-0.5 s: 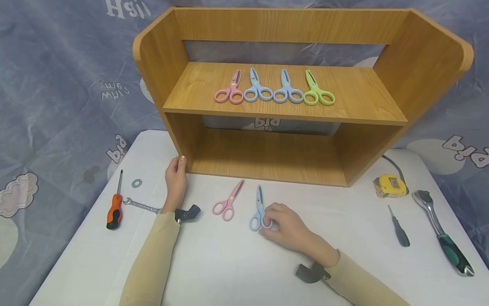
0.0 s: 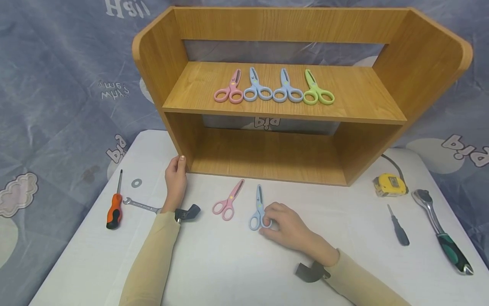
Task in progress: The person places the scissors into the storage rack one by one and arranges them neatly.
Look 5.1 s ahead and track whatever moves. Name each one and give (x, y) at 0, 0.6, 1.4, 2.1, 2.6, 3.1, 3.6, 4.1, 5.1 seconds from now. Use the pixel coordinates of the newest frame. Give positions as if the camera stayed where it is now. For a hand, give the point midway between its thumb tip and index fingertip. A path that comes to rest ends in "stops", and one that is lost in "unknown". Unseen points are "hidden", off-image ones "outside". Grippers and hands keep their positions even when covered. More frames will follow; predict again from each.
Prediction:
light blue scissors: (260, 211) (260, 210) (260, 210) (260, 210) (260, 210) (259, 210) (260, 210) (260, 210) (364, 109)
right hand: (270, 230) (270, 229) (270, 229) (270, 229) (270, 229) (270, 229) (270, 229) (270, 228) (382, 130)

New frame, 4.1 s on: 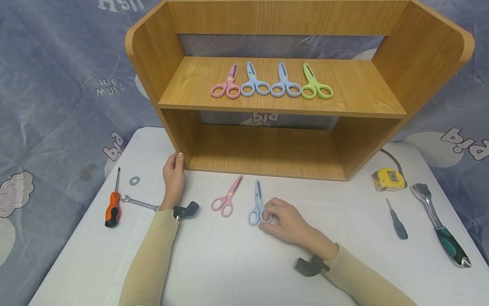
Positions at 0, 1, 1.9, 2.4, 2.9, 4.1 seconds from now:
light blue scissors: (259, 207) (363, 103) (353, 94) (347, 88) stops
pink scissors: (228, 198) (228, 198) (228, 198) (228, 197) (253, 213) (388, 95)
right hand: (269, 224) (382, 125) unknown

